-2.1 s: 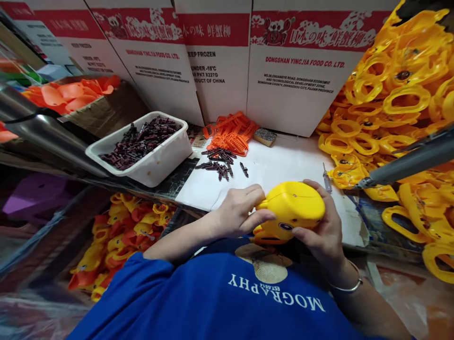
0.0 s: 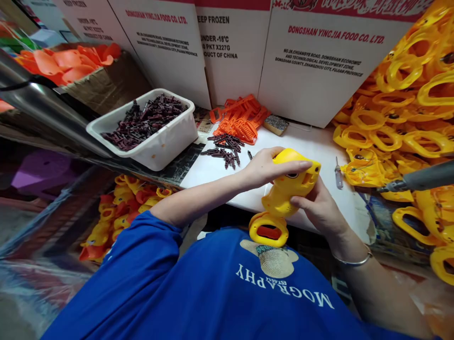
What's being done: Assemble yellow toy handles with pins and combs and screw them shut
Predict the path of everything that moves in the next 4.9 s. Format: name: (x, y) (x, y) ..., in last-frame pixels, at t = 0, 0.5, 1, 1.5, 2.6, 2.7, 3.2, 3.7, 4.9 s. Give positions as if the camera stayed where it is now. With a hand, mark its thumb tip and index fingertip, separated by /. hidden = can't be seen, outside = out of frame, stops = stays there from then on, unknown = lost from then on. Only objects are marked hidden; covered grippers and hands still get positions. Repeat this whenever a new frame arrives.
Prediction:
yellow duck toy with ring handle: (286, 192) (293, 186) (290, 189) (292, 191) (289, 193) (286, 196) (274, 194) (266, 196) (270, 183)
left hand: (316, 162)/(296, 165) (302, 212)/(286, 196) (297, 212)/(288, 199) (294, 216)/(286, 197) (290, 218)/(285, 188) (290, 218)/(288, 172) (288, 207)/(281, 168) (286, 202)/(282, 167) (269, 189)/(272, 179)
right hand: (289, 196)/(294, 168) (297, 200)/(296, 180) (291, 204)/(294, 185) (286, 207)/(288, 190) (282, 212)/(279, 197) (277, 216)/(277, 199) (263, 216)/(269, 191) (261, 211)/(266, 185) (267, 199)/(274, 172)

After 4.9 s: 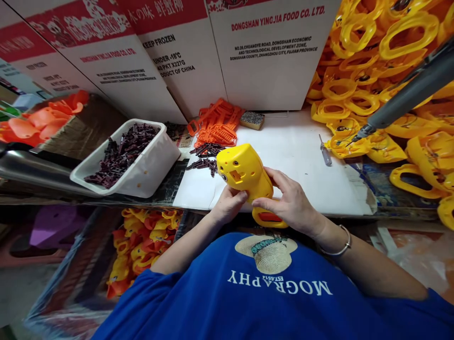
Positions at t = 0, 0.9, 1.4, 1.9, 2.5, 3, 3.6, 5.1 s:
yellow duck toy with ring handle: (251, 181) (255, 199) (250, 205) (254, 198) (257, 188) (258, 184) (283, 177) (270, 185)
right hand: (249, 199)/(254, 170) (264, 215)/(255, 188) (271, 221)/(258, 169) (264, 203)/(257, 167) (268, 168)/(263, 150) (259, 188)/(258, 169) (277, 193)/(276, 166) (268, 197)/(265, 179)

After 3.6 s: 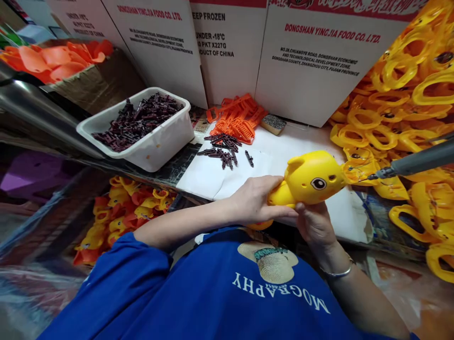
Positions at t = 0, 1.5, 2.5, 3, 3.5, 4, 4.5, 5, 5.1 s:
yellow duck toy with ring handle: (302, 187) (284, 191) (267, 187) (269, 189) (266, 196) (259, 192) (261, 199) (269, 192) (268, 191)
left hand: (301, 220)/(287, 192) (287, 213)/(277, 195) (266, 201)/(272, 190) (274, 214)/(275, 195) (257, 202)/(268, 152) (269, 205)/(271, 173) (269, 206)/(265, 176) (296, 178)/(288, 168) (294, 179)/(288, 170)
right hand: (294, 201)/(293, 175) (282, 203)/(278, 185) (263, 206)/(274, 181) (270, 204)/(272, 185) (264, 214)/(264, 187) (254, 213)/(256, 185) (258, 216)/(255, 195) (268, 203)/(266, 183) (269, 202)/(268, 184)

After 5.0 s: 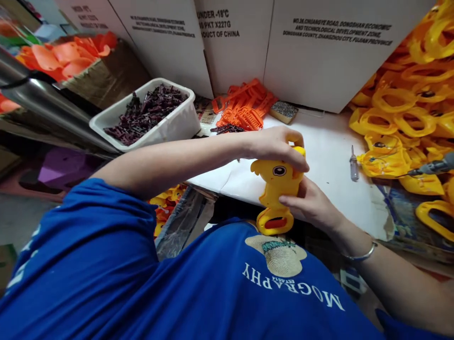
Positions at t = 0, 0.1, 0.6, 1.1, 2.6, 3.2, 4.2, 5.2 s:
yellow duck toy with ring handle: (278, 184) (277, 184) (271, 180) (282, 190) (285, 187) (289, 180) (300, 179) (301, 179)
left hand: (308, 169)/(299, 158) (306, 171)/(300, 161) (299, 161)/(294, 159) (301, 164)/(294, 164) (309, 160)/(294, 153) (306, 161)/(309, 162) (301, 209)/(280, 191) (301, 206)/(284, 196)
right hand: (277, 196)/(275, 175) (277, 195)/(277, 176) (270, 191)/(272, 174) (285, 199)/(279, 183) (285, 198)/(278, 182) (288, 191)/(286, 175) (290, 200)/(284, 182) (291, 198)/(286, 185)

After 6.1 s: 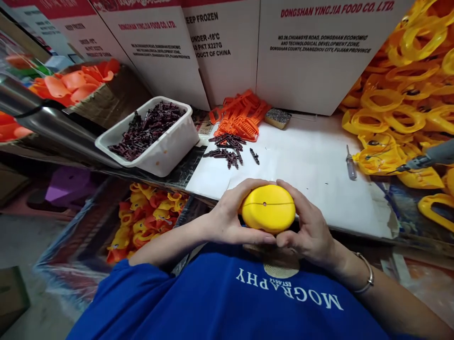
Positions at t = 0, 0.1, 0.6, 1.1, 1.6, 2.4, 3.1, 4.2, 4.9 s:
yellow duck toy with ring handle: (268, 211) (268, 215) (275, 212) (279, 219) (272, 244) (263, 217) (229, 195) (288, 214) (277, 199)
left hand: (275, 247)/(270, 185) (277, 254)/(272, 190) (283, 246)/(271, 189) (282, 250)/(281, 190) (263, 269)/(289, 230) (248, 221)/(267, 191) (191, 199)/(218, 156) (298, 252)/(290, 181) (278, 191)/(267, 170)
right hand: (274, 246)/(274, 182) (274, 245)/(273, 186) (281, 235)/(282, 179) (270, 228)/(269, 193) (263, 260)/(259, 236) (271, 249)/(267, 188) (244, 229)/(241, 188) (296, 184)/(273, 175) (287, 156)/(272, 153)

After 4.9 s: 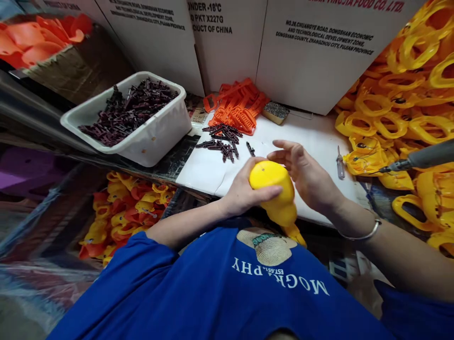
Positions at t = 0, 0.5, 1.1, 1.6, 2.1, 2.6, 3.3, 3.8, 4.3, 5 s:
yellow duck toy with ring handle: (277, 196) (254, 173) (264, 159) (288, 136) (298, 107) (311, 130) (255, 130) (233, 163) (265, 186) (275, 192)
left hand: (279, 189)/(266, 166) (219, 149)/(223, 152) (225, 158)/(236, 144) (275, 186)/(273, 183) (282, 149)/(274, 155) (298, 130)/(288, 148) (266, 164)/(267, 160) (263, 187)/(260, 181) unknown
right hand: (293, 153)/(273, 149) (281, 200)/(282, 183) (292, 186)/(291, 182) (295, 183)/(286, 181) (296, 172)/(288, 157) (297, 166)/(296, 146) (283, 183)/(287, 161) (286, 194)/(285, 177) (310, 205)/(311, 191) (317, 188)/(307, 185)

